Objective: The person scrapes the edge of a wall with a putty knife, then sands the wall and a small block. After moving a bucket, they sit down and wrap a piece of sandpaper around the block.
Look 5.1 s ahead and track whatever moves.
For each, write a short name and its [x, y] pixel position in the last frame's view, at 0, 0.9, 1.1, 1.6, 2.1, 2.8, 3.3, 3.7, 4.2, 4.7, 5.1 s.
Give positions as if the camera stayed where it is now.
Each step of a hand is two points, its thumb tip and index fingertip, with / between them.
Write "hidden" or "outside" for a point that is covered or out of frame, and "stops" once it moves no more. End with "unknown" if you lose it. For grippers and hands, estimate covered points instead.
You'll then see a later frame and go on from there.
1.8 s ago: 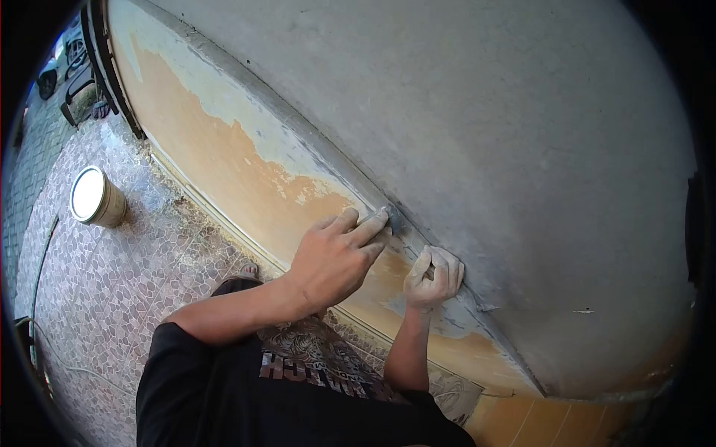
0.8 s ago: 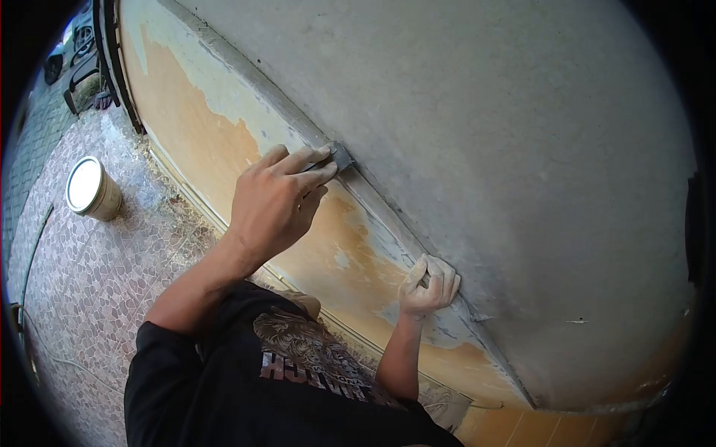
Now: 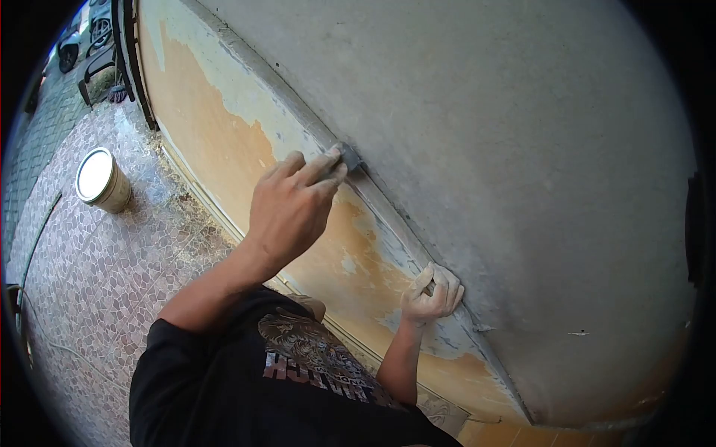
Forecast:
sanding block wrapped in dark grey sandpaper: [343, 162] [366, 192] [346, 166] [367, 212] [330, 160] [373, 211] [293, 113] [348, 179] [346, 163] [362, 188] [366, 192]
left hand: [330, 192]/[343, 171] [347, 218]/[363, 196] [327, 195]/[344, 174] [347, 233]/[364, 216] [313, 187]/[329, 168] [347, 232]/[368, 218] [279, 135]/[292, 114] [324, 202]/[343, 184] [328, 186]/[345, 170] [336, 210]/[355, 195] [342, 216]/[361, 201]

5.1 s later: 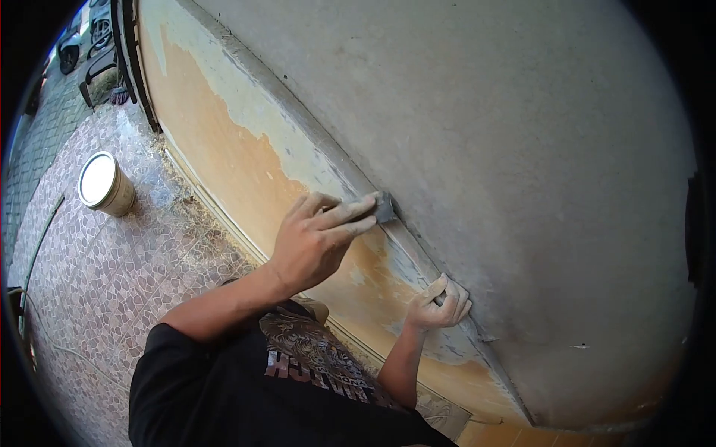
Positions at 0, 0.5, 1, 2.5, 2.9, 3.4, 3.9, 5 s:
sanding block wrapped in dark grey sandpaper: [377, 209] [386, 232] [322, 140] [387, 217] [371, 209] [332, 161] [295, 124] [248, 71]
left hand: [353, 234]/[372, 219] [357, 246]/[383, 236] [319, 172]/[329, 145] [366, 248]/[389, 229] [353, 239]/[370, 220] [304, 186]/[323, 169] [268, 148]/[290, 133] [228, 93]/[246, 80]
right hand: [445, 273]/[440, 280] [444, 274]/[440, 278] [443, 276]/[439, 282] [440, 280]/[437, 285] [437, 281]/[434, 284] [448, 273]/[442, 285] [455, 288]/[451, 293] [458, 284]/[445, 287]

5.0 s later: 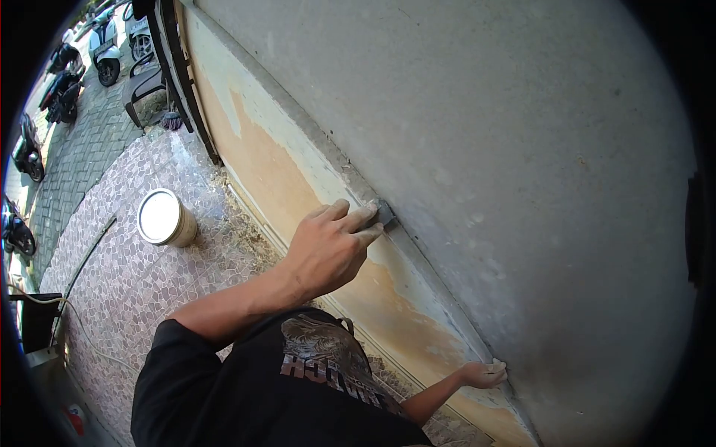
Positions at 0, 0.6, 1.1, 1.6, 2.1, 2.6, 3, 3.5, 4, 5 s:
sanding block wrapped in dark grey sandpaper: [378, 218] [354, 183] [386, 248] [276, 191] [341, 244] [354, 193] [332, 168] [312, 143] [319, 154] [285, 117]
left hand: [361, 242]/[377, 228] [339, 204]/[353, 188] [373, 258]/[388, 239] [251, 196]/[275, 185] [245, 85]/[239, 40] [237, 81]/[250, 53] [232, 80]/[249, 59] [234, 78]/[248, 61] [242, 85]/[247, 63] [245, 82]/[247, 66]
right hand: [505, 365]/[495, 362] [503, 365]/[493, 360] [496, 364]/[498, 355] [269, 198]/[292, 180] [371, 244]/[378, 216] [341, 198]/[368, 189] [318, 164]/[345, 161] [302, 141]/[330, 139] [307, 152]/[334, 153] [271, 120]/[299, 114]

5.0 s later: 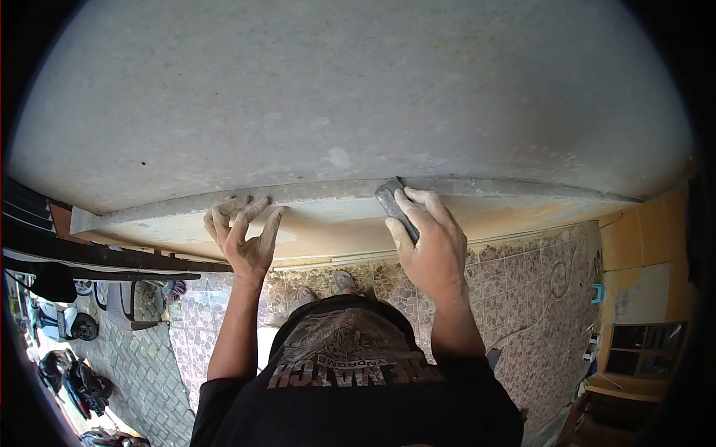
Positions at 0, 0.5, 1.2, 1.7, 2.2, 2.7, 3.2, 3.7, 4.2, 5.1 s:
sanding block wrapped in dark grey sandpaper: [397, 207] [453, 207] [393, 193] [380, 193] [338, 194] [298, 198] [332, 197] [287, 195] [269, 200] [224, 203]
left hand: [279, 214]/[266, 201] [271, 214]/[264, 200] [272, 215]/[264, 199] [266, 210]/[260, 198] [261, 215]/[258, 198] [253, 218]/[240, 198] [255, 221]/[242, 201] [251, 217]/[242, 200] [238, 222]/[234, 205] [221, 220]/[211, 205]
right hand: [392, 220]/[402, 193] [446, 218]/[457, 195] [401, 211]/[390, 188] [395, 209]/[378, 189] [354, 208]/[334, 191] [313, 216]/[292, 195] [334, 217]/[320, 198] [316, 216]/[285, 200] [291, 217]/[266, 202] [244, 220]/[225, 206]

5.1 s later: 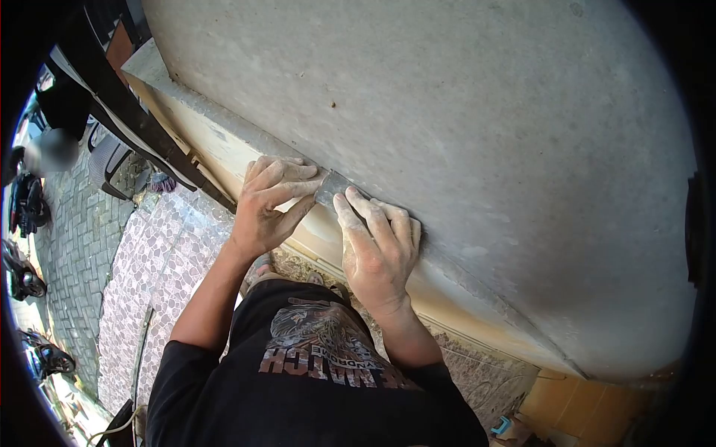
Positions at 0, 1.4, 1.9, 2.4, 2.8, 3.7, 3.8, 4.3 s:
sanding block wrapped in dark grey sandpaper: [340, 196] [418, 250] [392, 238] [360, 218] [401, 240] [353, 213] [365, 220] [357, 207]
left hand: [314, 200]/[322, 183] [311, 196]/[315, 181] [312, 195]/[316, 180] [315, 196]/[317, 182] [316, 196]/[320, 185] [267, 164]/[254, 134] [264, 163]/[248, 133] [245, 153]/[234, 122]
right hand: [347, 225]/[341, 200] [406, 265]/[419, 254] [386, 254]/[397, 242] [353, 236]/[364, 222] [390, 254]/[401, 244] [349, 234]/[357, 218] [356, 237]/[363, 221] [349, 222]/[353, 206]

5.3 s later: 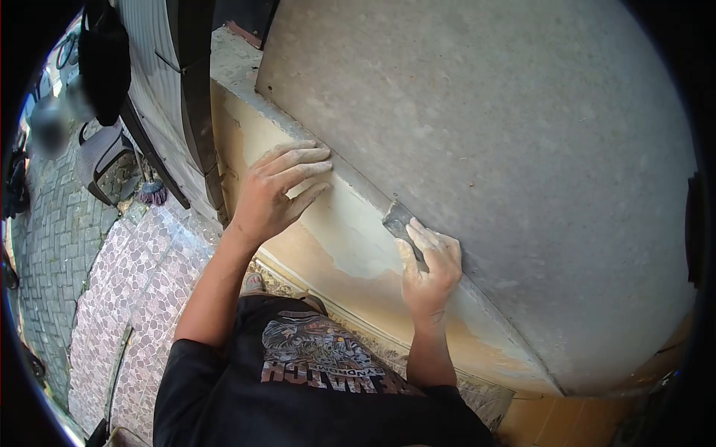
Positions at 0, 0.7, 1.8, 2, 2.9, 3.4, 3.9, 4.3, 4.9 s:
sanding block wrapped in dark grey sandpaper: [404, 227] [383, 210] [327, 163] [284, 125] [314, 151] [372, 199] [405, 226] [395, 219] [382, 251]
left hand: [320, 188]/[325, 162] [279, 163]/[279, 114] [278, 161]/[269, 110] [273, 160]/[266, 107] [277, 159]/[269, 110] [277, 158]/[270, 110] [271, 152]/[267, 110] [254, 150]/[265, 111] [352, 249]/[324, 190]
right hand: [399, 246]/[406, 232] [379, 224]/[386, 207] [322, 174]/[324, 154] [291, 146]/[294, 124] [318, 171]/[318, 147] [375, 216]/[377, 196] [402, 243]/[407, 227] [393, 239]/[397, 223] [382, 271]/[392, 252]

